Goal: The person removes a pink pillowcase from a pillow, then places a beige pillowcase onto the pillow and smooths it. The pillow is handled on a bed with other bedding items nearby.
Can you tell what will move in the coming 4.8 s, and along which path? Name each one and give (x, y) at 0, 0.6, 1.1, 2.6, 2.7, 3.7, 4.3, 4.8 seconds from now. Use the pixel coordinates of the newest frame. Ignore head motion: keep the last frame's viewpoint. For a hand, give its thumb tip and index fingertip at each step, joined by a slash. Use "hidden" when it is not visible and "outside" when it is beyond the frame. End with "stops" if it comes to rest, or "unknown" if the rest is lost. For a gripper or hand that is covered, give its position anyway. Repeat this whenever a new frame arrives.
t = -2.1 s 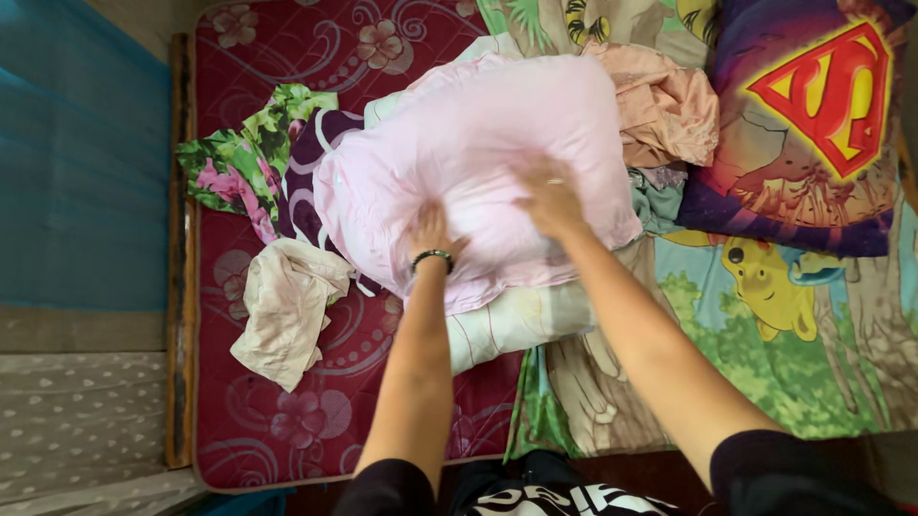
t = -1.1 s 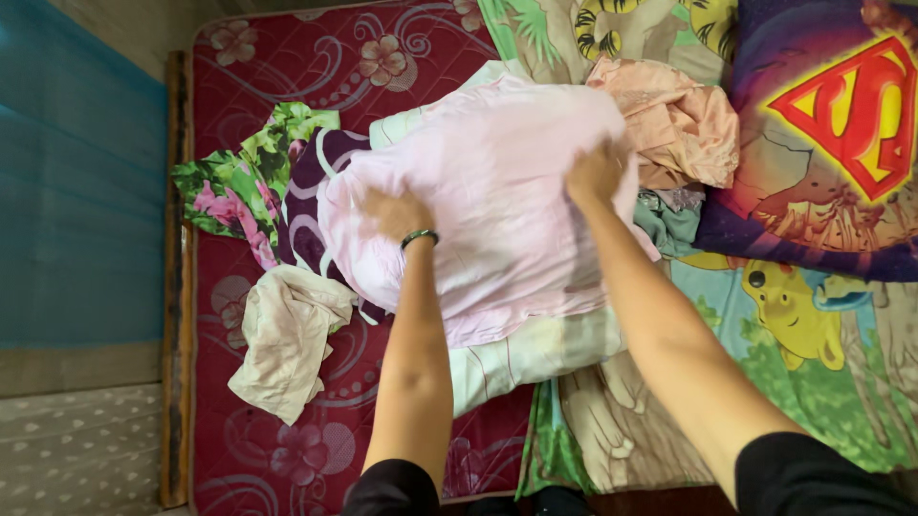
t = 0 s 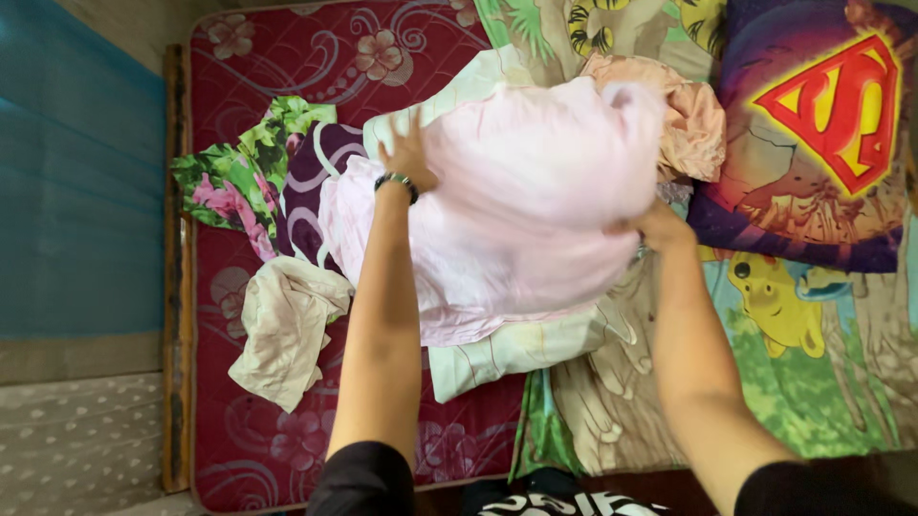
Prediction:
pink and white pillow with purple trim: (502, 208) (511, 244) (705, 163) (493, 216) (485, 222) (483, 216) (491, 209) (497, 188)
left hand: (422, 182)/(418, 124) (475, 216)/(507, 197) (513, 115)/(518, 121) (440, 222)/(406, 199) (440, 216)/(404, 184) (511, 194)/(477, 148) (516, 263)/(484, 208) (589, 290)/(611, 235)
right hand: (611, 233)/(618, 181) (613, 239)/(574, 179) (684, 252)/(697, 219) (604, 230)/(603, 223) (591, 213)/(590, 199) (532, 196)/(554, 163) (575, 282)/(578, 276) (602, 299)/(633, 280)

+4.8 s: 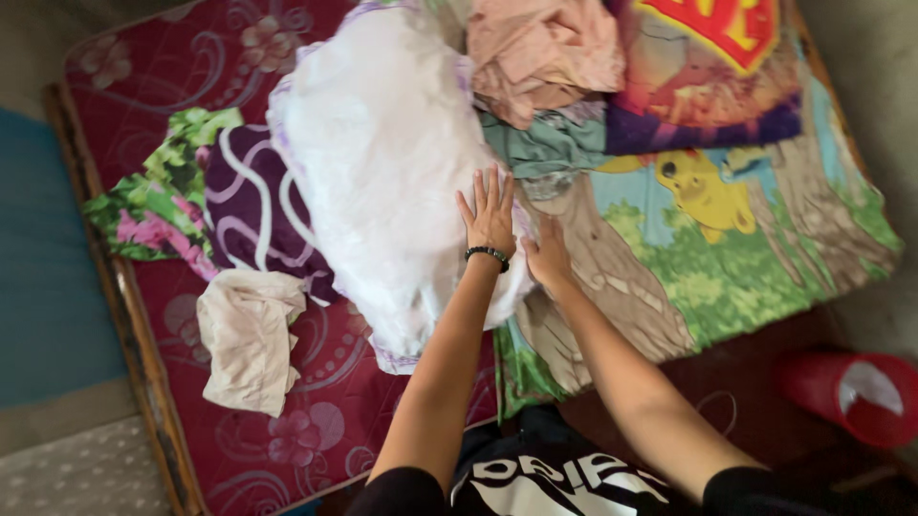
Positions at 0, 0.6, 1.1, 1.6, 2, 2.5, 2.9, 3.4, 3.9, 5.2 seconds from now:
purple Superman pillow: (703, 57) (703, 57) (703, 57) outside outside outside outside (501, 131) (469, 186) (476, 127)
left hand: (503, 233)/(506, 174) (614, 143)/(630, 95) (612, 122)/(611, 69) (578, 123)/(550, 134) (599, 87)/(577, 101) outside outside (411, 266)/(409, 248) (457, 236)/(421, 184) (477, 230)/(474, 205)
right hand: (523, 238)/(547, 212) (637, 139)/(657, 88) (633, 115)/(657, 65) (631, 94)/(641, 56) (640, 98)/(653, 48) (669, 74)/(742, 34) (675, 48)/(744, 11) (536, 202)/(539, 197) (514, 275)/(506, 256) (459, 193)/(450, 129)

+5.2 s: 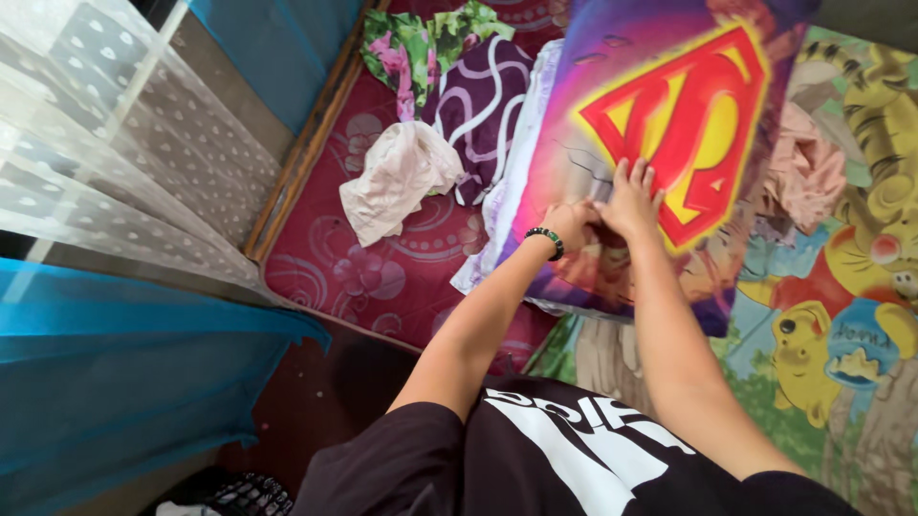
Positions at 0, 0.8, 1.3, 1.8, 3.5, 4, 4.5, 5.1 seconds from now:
purple Superman pillow: (663, 151) (603, 33) (598, 35) (630, 289) stops
beige pillowcase: (397, 178) (411, 164) (408, 165) (451, 117) hidden (620, 145) (621, 190) (633, 181)
left hand: (585, 237)/(598, 219) (408, 174)/(404, 164) (400, 192)/(392, 185) (453, 102)/(452, 90) unknown
right hand: (596, 202)/(630, 153) (602, 158)/(608, 147) (606, 160)/(609, 154) (568, 140)/(574, 131) unknown

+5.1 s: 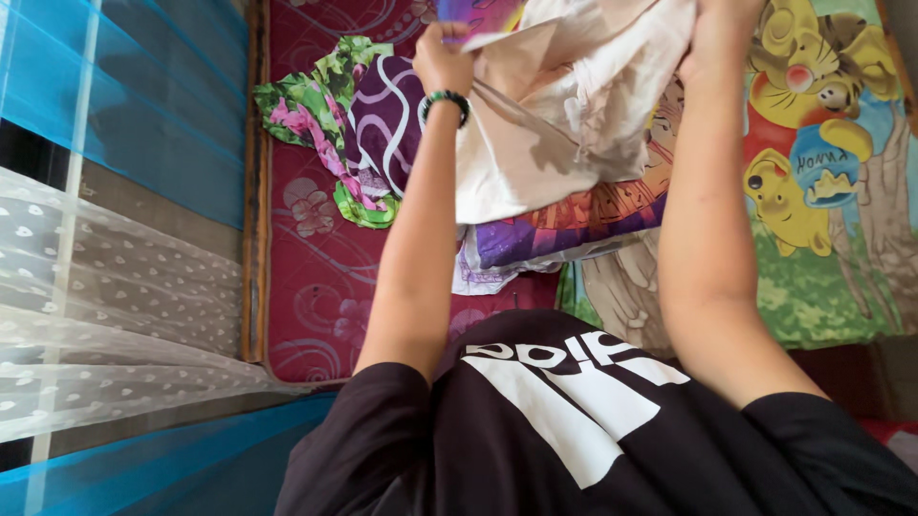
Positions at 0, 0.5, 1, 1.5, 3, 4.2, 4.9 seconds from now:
purple Superman pillow: (581, 208) (581, 208) (581, 208) (581, 208) (534, 94) (553, 119) (573, 114)
beige pillowcase: (559, 115) (537, 126) (491, 149) (448, 154) (410, 161) (383, 203) (389, 195)
left hand: (479, 46)/(468, 35) (532, 35)/(515, 18) (421, 51)/(414, 60) (369, 70)/(364, 64) (360, 93)/(368, 91) (315, 131)/(317, 135) (373, 127)/(370, 114)
right hand: outside (539, 58)/(550, 49) (491, 98)/(520, 92) (500, 71)/(508, 75) (589, 91)/(603, 89) (606, 48)/(610, 17) (408, 149)/(402, 102)

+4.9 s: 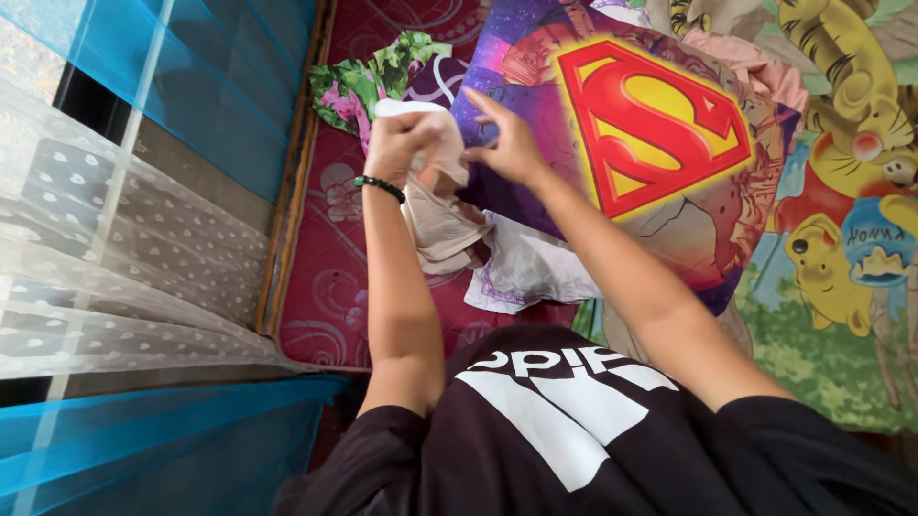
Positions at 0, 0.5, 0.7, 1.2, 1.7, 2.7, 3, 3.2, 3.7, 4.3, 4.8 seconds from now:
purple Superman pillow: (631, 143) (637, 152) (630, 153) (629, 139) (614, 130) (606, 137) (607, 137) (603, 141) (606, 138) (645, 102) (634, 119)
beige pillowcase: (438, 193) (443, 201) (436, 202) (436, 200) (445, 223) (439, 186) (445, 199) (444, 202) (444, 202) (446, 190) (436, 99)
left hand: (436, 127)/(435, 115) (419, 121)/(405, 129) (397, 107)/(390, 120) (381, 116)/(384, 115) (423, 111)/(431, 113) (468, 144)/(453, 154) (457, 149)/(454, 149) (454, 153)/(450, 147) (462, 156)/(455, 151) (437, 96)/(435, 104) (416, 19)/(400, 2)
right hand: (465, 152)/(467, 107) (491, 168)/(484, 175) (524, 182)/(510, 205) (549, 173)/(549, 177) (543, 183)/(539, 164) (543, 98)/(546, 46) (537, 85)/(555, 10) (538, 86)/(554, 9) (538, 83)/(550, 43) outside (574, 44)/outside

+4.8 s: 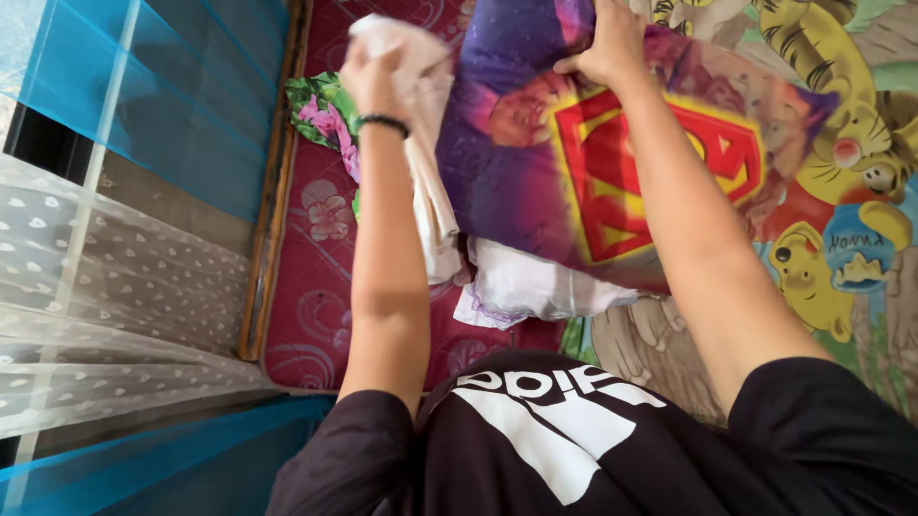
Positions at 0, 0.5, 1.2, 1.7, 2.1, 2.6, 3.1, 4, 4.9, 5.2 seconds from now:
purple Superman pillow: (624, 143) (612, 140) (617, 147) (651, 137) (681, 175) (689, 203) stops
beige pillowcase: (419, 129) (389, 139) (435, 215) (463, 238) (464, 195) (566, 177) (506, 172) (514, 196) (540, 190) (549, 196)
left hand: (393, 50)/(376, 32) (368, 69)/(360, 33) (404, 157)/(402, 142) (446, 186)/(450, 168) (443, 135)/(453, 105) (605, 106)/(598, 80) (416, 116)/(426, 107) (476, 134)/(486, 115) (508, 146)/(498, 121) (501, 140)/(500, 116)
right hand: (559, 68)/outside (544, 147)/(559, 86) (539, 73)/(548, 67) (609, 148)/(607, 150) (705, 234)/(693, 224) (619, 116)/(605, 86) (614, 124)/(613, 111) (541, 172)/(538, 154) (557, 123)/(544, 105) (564, 139)/(557, 116)

